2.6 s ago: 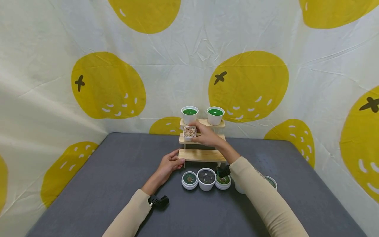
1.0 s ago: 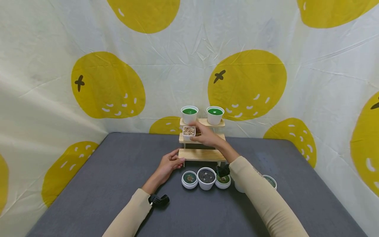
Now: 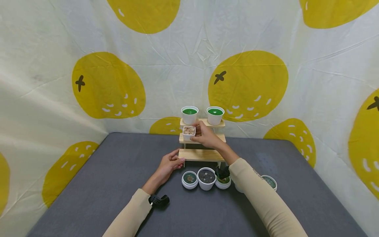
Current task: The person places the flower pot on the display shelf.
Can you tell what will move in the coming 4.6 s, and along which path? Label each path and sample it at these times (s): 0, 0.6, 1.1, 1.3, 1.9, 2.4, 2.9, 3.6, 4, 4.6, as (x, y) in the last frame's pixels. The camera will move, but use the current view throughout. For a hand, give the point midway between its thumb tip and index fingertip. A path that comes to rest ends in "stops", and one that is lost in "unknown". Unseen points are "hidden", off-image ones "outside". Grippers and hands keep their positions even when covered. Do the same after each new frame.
right hand: (195, 132) (195, 133) (196, 132) (196, 132) (199, 132) (208, 132) (226, 138) (252, 152) (258, 157) (261, 171)

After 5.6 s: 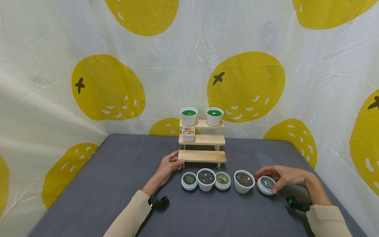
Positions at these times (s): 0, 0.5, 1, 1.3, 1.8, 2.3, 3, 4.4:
small round white pot with teal filling: (266, 185) (266, 183) (266, 183) (266, 182) (265, 180) (264, 177) (263, 171) (255, 159)
right hand: (269, 184) (268, 182) (269, 183) (269, 182) (268, 179) (267, 177) (266, 171) (258, 159)

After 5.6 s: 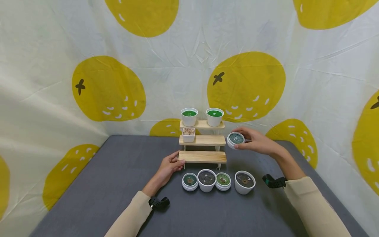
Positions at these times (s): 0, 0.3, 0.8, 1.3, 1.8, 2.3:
small round white pot with teal filling: (236, 140) (232, 137) (225, 135) (217, 134) (209, 136) hidden
right hand: (237, 140) (233, 137) (226, 135) (218, 134) (211, 135) unknown

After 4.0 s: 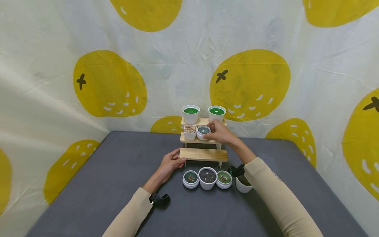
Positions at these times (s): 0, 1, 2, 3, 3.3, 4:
right hand: (209, 132) (216, 133) (241, 151) (243, 173) (245, 179) (249, 183)

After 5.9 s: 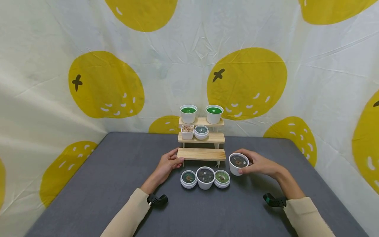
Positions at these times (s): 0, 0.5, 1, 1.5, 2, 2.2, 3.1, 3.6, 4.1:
large round white pot with dark brown filling: (239, 164) (237, 162) (236, 160) (235, 156) (232, 151) (230, 149) (222, 135) (221, 130) (219, 130)
right hand: (239, 164) (238, 162) (236, 159) (235, 155) (233, 151) (231, 148) (224, 134) (223, 127) (223, 127)

